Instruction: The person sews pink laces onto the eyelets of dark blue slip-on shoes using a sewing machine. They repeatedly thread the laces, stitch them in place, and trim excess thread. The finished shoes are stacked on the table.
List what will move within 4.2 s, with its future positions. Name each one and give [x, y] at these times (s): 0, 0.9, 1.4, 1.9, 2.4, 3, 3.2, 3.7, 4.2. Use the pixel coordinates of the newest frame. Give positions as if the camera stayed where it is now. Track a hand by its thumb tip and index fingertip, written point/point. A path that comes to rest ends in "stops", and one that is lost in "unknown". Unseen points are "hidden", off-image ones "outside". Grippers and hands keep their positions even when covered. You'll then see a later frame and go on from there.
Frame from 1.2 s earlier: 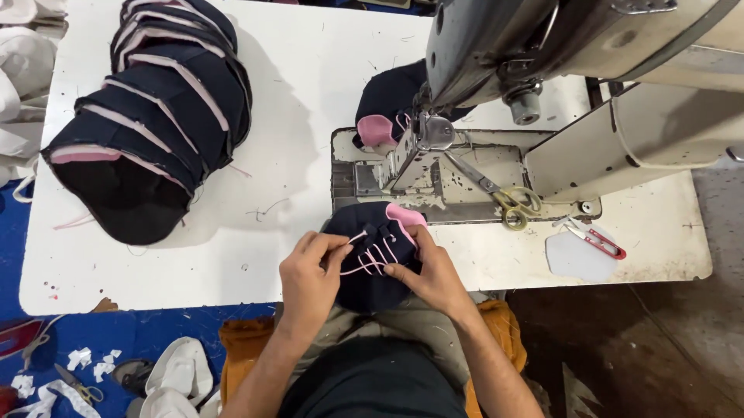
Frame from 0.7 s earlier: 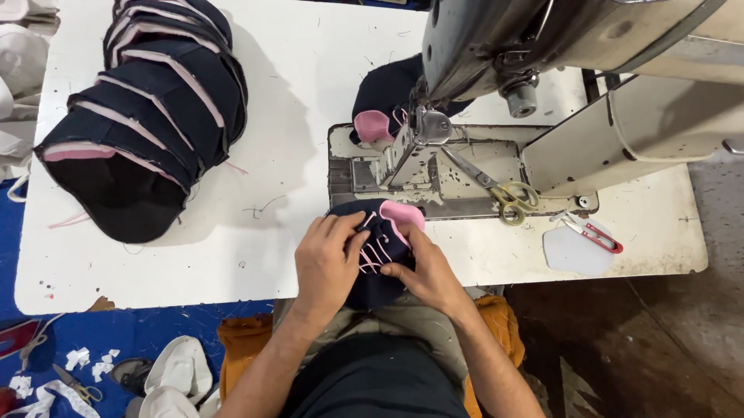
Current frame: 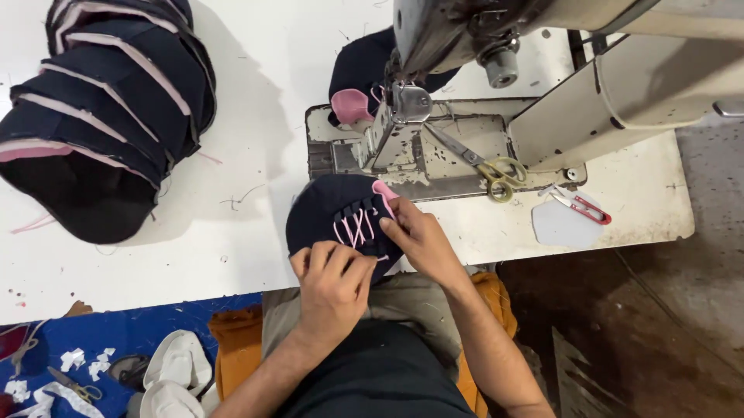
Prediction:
dark blue shoe upper with pink laces: [343, 226] [342, 217] [341, 216] [332, 224] [366, 255] [366, 274] stops
left hand: [372, 265]/[370, 262] [362, 251]/[362, 247] [366, 248]/[363, 243] [386, 258]/[382, 250] [362, 239]/[355, 231] [360, 250]/[355, 231] [353, 248]/[354, 226] [350, 250]/[350, 230] [359, 249]/[353, 229]
right hand: [382, 222]/[384, 212] [374, 256]/[376, 204] [375, 250]/[377, 203] [378, 226]/[371, 207] [385, 229]/[375, 212] [373, 250]/[370, 222] [375, 252]/[367, 228] [372, 252]/[367, 229] [375, 250]/[373, 235]

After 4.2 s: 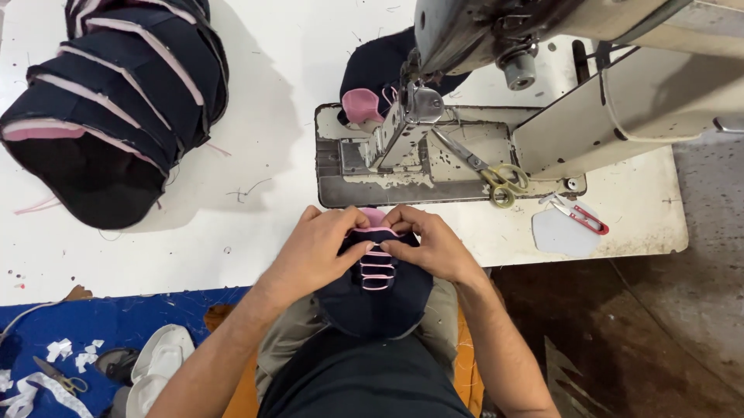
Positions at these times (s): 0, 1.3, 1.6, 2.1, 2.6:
dark blue shoe upper with pink laces: [373, 274] [411, 160] [406, 153] [417, 160] [420, 157]
dark blue shoe upper with pink tongue: [377, 75] [377, 75] [377, 75] [375, 28] [381, 46]
left hand: [369, 248]/[364, 228] [401, 107]/[392, 105] [397, 99]/[394, 98] [399, 121]/[400, 91] [403, 118]/[397, 93]
right hand: [384, 250]/[382, 234] [427, 105]/[419, 91] [427, 101]/[417, 93] [428, 107]/[419, 97] [681, 105]/outside

